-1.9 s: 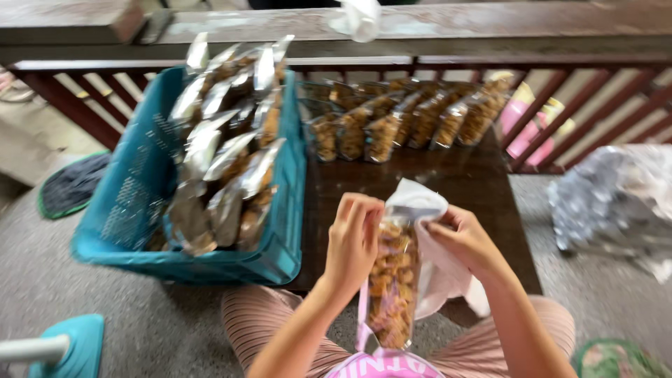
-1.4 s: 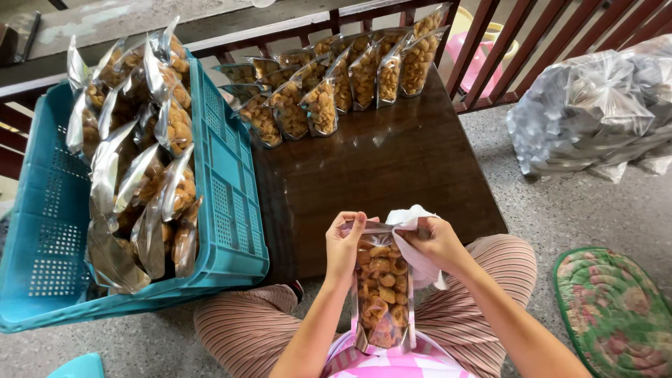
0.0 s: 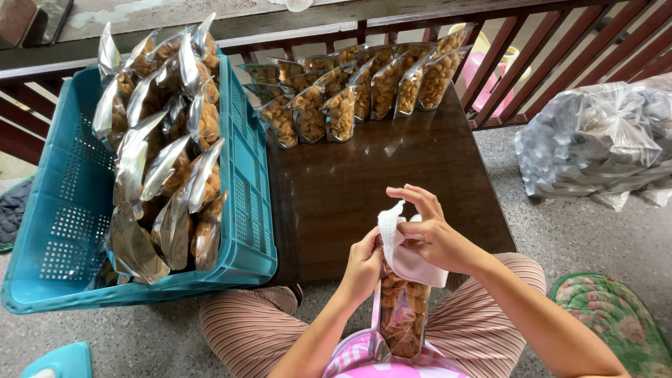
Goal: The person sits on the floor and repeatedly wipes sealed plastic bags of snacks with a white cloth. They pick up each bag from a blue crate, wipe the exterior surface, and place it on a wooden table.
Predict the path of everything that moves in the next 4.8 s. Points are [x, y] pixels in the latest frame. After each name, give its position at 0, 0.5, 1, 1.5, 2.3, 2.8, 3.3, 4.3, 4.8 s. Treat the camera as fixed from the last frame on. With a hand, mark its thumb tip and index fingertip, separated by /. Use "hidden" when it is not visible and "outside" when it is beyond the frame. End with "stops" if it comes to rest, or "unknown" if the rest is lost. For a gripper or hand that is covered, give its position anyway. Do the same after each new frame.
white cloth: [404, 250] [422, 249] [411, 247] [430, 212] [399, 214] [407, 203] [389, 188] [385, 180] [389, 190]
clear and foil snack bag: [402, 301] [401, 296] [394, 290] [386, 272] [368, 251] [371, 227] [359, 215] [372, 227] [365, 213]
left hand: [381, 245]/[396, 231] [381, 236]/[396, 231] [371, 227]/[382, 232] [366, 213]/[367, 220] [364, 195]/[364, 195] [346, 165]/[346, 168] [363, 187]/[349, 168] [363, 227]/[389, 189] [335, 225]/[387, 207]
right hand: [404, 249]/[398, 240] [428, 250]/[418, 237] [414, 241]/[405, 229] [433, 206]/[426, 200] [393, 216]/[397, 204] [410, 188]/[396, 190] [393, 206]/[381, 194] [372, 211]/[371, 197] [371, 221]/[373, 205]

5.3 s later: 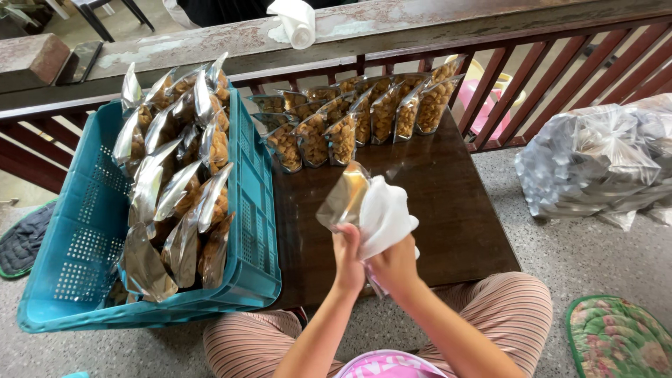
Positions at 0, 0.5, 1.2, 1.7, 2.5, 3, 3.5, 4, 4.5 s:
white cloth: [384, 215] [389, 213] [410, 250] [386, 230] [402, 232] [391, 187] [391, 177] [332, 213] [320, 200]
clear and foil snack bag: [354, 215] [346, 200] [377, 203] [370, 199] [386, 188] [376, 138] [372, 131] stops
left hand: [344, 230]/[366, 205] [332, 214]/[363, 211] [340, 192]/[334, 182] [354, 216]/[367, 208] [371, 174]/[376, 172] [364, 129]/[359, 133] [367, 152]/[361, 140] [311, 198]/[308, 194] [141, 136]/[140, 138]
right hand: [365, 240]/[365, 229] [365, 246]/[371, 237] [395, 265]/[398, 244] [367, 228]/[368, 205] [408, 194]/[407, 186] [395, 134]/[396, 126] [387, 154]/[390, 142] [370, 189]/[340, 189] [314, 176]/[321, 167]

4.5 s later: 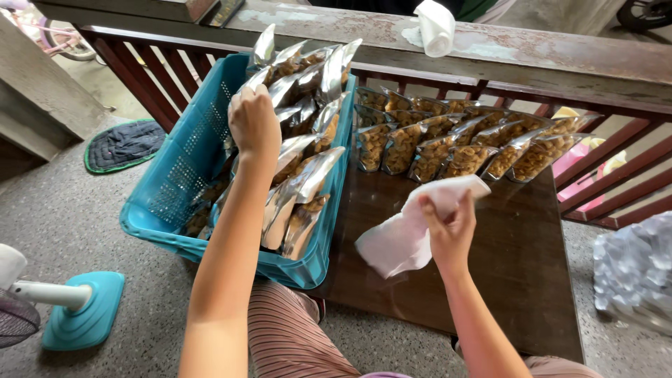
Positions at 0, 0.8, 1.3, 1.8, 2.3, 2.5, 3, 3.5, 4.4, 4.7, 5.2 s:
white cloth: [417, 225] [349, 99] [390, 150] [498, 377] outside [553, 345] [519, 320] [508, 338] [492, 328] [499, 321] [500, 308]
clear and foil snack bag: [250, 92] [278, 100] [377, 153] [439, 357] [446, 364] [446, 367] [444, 376] outside [441, 369] [450, 371] [456, 370]
left hand: [265, 101]/[265, 103] [253, 97]/[253, 98] [340, 111]/[331, 103] [451, 286]/[451, 296] [481, 303]/[468, 306] [484, 301]/[471, 310] [485, 328]/[483, 312] [497, 322]/[491, 324] [491, 316]/[485, 315] [483, 316]/[478, 310] [484, 310]/[483, 310]
right hand: [421, 198]/[430, 191] [278, 74]/[270, 69] [409, 124]/[415, 115] [498, 350]/[515, 336] [524, 371]/[511, 366] [597, 365]/[589, 342] [498, 361]/[490, 330] [502, 331]/[512, 322] [507, 331]/[511, 315] [507, 351]/[513, 342] [503, 330]/[522, 306]

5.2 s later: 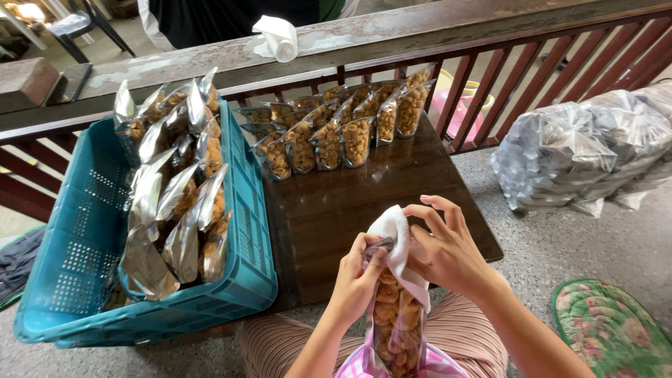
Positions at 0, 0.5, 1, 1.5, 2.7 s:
white cloth: [397, 244] [383, 234] [362, 237] [356, 240] [353, 216]
clear and foil snack bag: [397, 313] [391, 308] [381, 310] [379, 315] [376, 289]
left hand: [383, 251]/[384, 252] [375, 242]/[382, 224] [356, 244]/[365, 237] [352, 245]/[364, 248] [349, 224]/[362, 229]
right hand: [406, 260]/[410, 234] [389, 260]/[382, 241] [370, 263]/[362, 243] [363, 267]/[353, 244] [363, 238]/[353, 221]

